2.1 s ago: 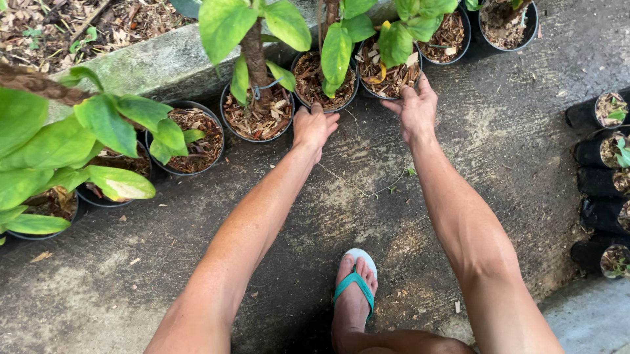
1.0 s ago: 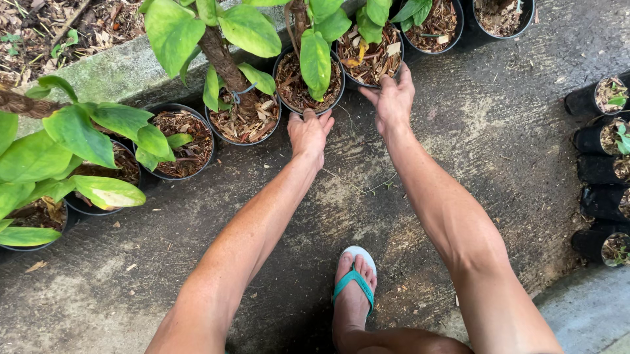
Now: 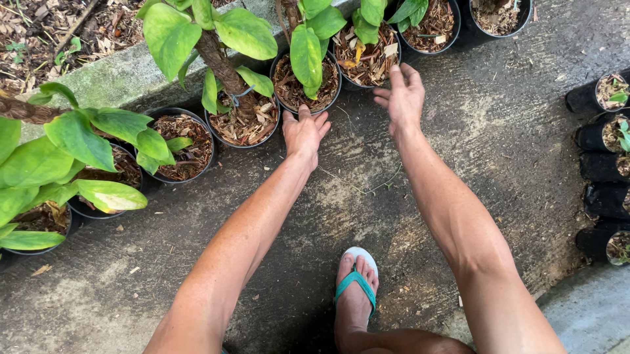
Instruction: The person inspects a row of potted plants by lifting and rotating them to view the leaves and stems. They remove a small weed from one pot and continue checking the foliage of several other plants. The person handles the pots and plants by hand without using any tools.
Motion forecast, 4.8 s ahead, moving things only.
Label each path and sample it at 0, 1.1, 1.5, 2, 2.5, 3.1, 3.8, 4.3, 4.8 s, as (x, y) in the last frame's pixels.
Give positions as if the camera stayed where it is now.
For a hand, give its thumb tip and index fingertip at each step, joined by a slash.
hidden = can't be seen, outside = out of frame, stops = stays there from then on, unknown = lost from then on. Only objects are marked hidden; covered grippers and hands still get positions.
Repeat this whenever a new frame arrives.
black pot with small plant and coir pole: (428, 25) (430, 21) (437, 35) (446, 80) (377, 164) (254, 224) (218, 255) (216, 253) (212, 252)
left hand: (303, 108)/(284, 110) (306, 115)/(292, 114) (306, 121)/(292, 118) (318, 156)/(305, 142) (281, 226)/(277, 196) (206, 261)/(193, 224) (180, 253)/(172, 236) (190, 249)/(186, 233) (193, 253)/(186, 239)
right hand: (396, 68)/(403, 63) (440, 48)/(444, 45) (450, 60)/(439, 57) (468, 100)/(458, 94) (410, 157)/(399, 144) (282, 228)/(282, 204) (263, 231)/(265, 222) (261, 237)/(261, 227) (254, 242)/(260, 227)

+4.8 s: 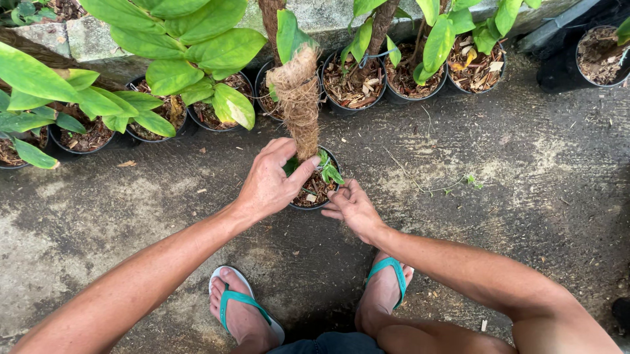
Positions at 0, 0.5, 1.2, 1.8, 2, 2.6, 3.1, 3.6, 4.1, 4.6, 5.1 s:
left hand: (315, 162)/(306, 153) (292, 191)/(300, 180) (297, 205)/(309, 183) (294, 223)/(308, 197) (295, 220)/(308, 193) (293, 216)/(310, 190) (290, 221)/(309, 185) (292, 219)/(307, 182) (283, 224)/(307, 181) (294, 214)/(308, 180) (295, 212)/(310, 179)
right hand: (331, 192)/(334, 184) (343, 185)/(341, 164) (330, 185)/(327, 181) (328, 187)/(335, 183) (330, 186)/(332, 184) (334, 183)/(342, 189) (336, 184)/(341, 187) (336, 190)/(335, 190) (331, 196)/(330, 182) (318, 199)/(323, 180) (315, 200)/(319, 175)

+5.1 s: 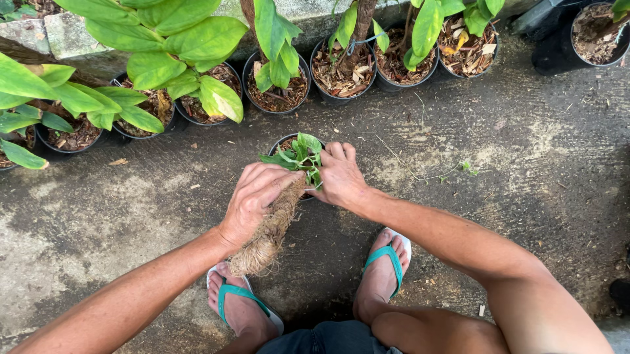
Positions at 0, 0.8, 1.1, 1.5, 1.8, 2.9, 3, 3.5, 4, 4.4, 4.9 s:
black pot with small plant and coir pole: (299, 167) (299, 167) (299, 168) (301, 168) (302, 168) (300, 166) (300, 166) (302, 166) (339, 161) (446, 134) (543, 83)
left hand: (284, 204)/(299, 170) (285, 203)/(299, 170) (285, 197)/(298, 171) (285, 195)/(297, 170) (286, 197)/(298, 169) (281, 196)/(299, 168) (284, 197)/(298, 167) (288, 193)/(300, 163) (353, 183)/(352, 138) (386, 174)/(390, 124) (360, 176)/(364, 142)
right hand: (309, 192)/(312, 167) (313, 187)/(319, 176) (314, 189)/(321, 176) (314, 205)/(320, 189) (319, 207)/(322, 195) (341, 173)/(346, 169) (347, 175)/(347, 163) (318, 186)/(323, 166) (362, 171)/(353, 170) (474, 153)/(462, 150) (560, 107)/(548, 103)

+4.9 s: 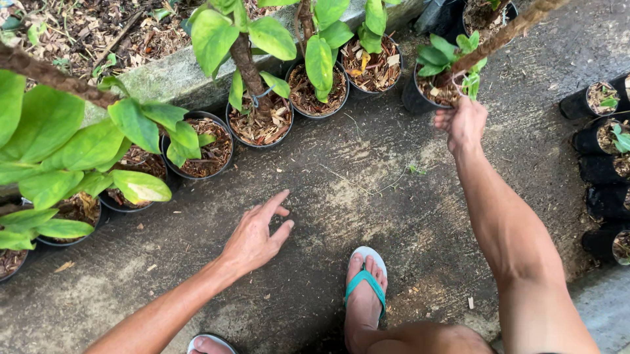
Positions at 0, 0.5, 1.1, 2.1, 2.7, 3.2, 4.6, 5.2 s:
black pot with small plant and coir pole: (438, 85) (429, 50) (420, 48) stops
black pot with large-leaved plant and coir pole: (487, 18) (487, 18) (487, 18) (498, 35) (507, 87) (363, 178) (250, 216) (254, 231)
left hand: (289, 226)/(286, 190) (287, 224)/(282, 192) (292, 218)/(290, 190) (301, 212)/(298, 187) (293, 220)/(292, 193) (272, 243)/(267, 210) (236, 212)/(245, 196) (246, 219)/(252, 202)
right hand: (460, 102)/(449, 100) (442, 71)/(434, 68) (435, 63)/(430, 66) (502, 59)/(489, 59) (528, 113)/(511, 114) (394, 178)/(385, 174) (284, 180)/(279, 178) (282, 238)/(278, 203)

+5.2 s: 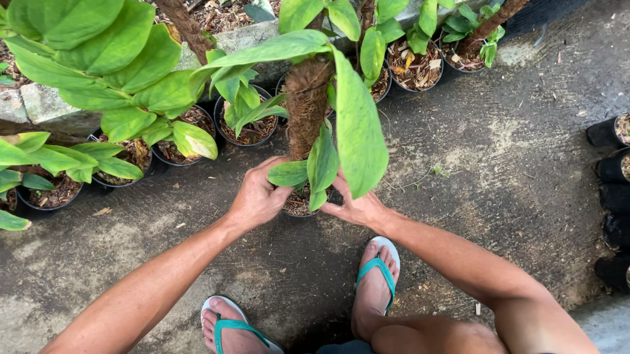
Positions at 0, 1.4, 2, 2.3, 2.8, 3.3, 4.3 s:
left hand: (292, 182)/(300, 167) (293, 195)/(295, 174) stops
right hand: (318, 209)/(319, 176) (317, 220)/(316, 213) (323, 217)/(318, 211) (328, 214)/(329, 205) (330, 200)/(321, 186) (326, 216)/(317, 207) (327, 213)/(316, 198)

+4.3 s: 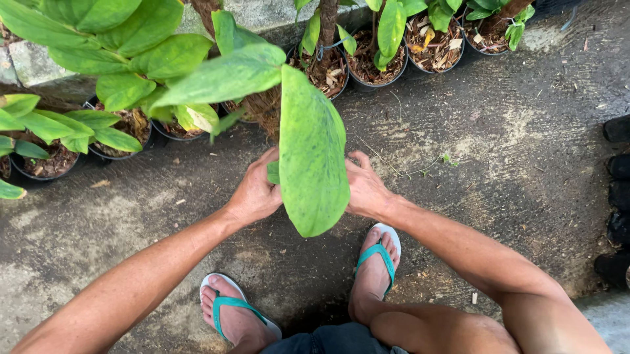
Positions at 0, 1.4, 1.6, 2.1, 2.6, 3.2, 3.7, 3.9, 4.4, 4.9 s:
left hand: (299, 176)/(303, 153) (289, 181)/(297, 163) (294, 180)/(299, 158) (292, 180)/(288, 181) (292, 182)/(286, 181) (300, 197)/(296, 177) (299, 201)/(296, 180) (301, 199)/(300, 178) (302, 198)/(299, 180) (269, 162)/(303, 161)
right hand: (332, 199)/(321, 183) (330, 211)/(312, 193) (330, 208)/(315, 194) (337, 188)/(336, 164) (331, 190)/(331, 155) (332, 201)/(326, 168) (332, 195)/(330, 153) (333, 171)/(336, 153) (339, 159)/(330, 152) (333, 202)/(329, 162)

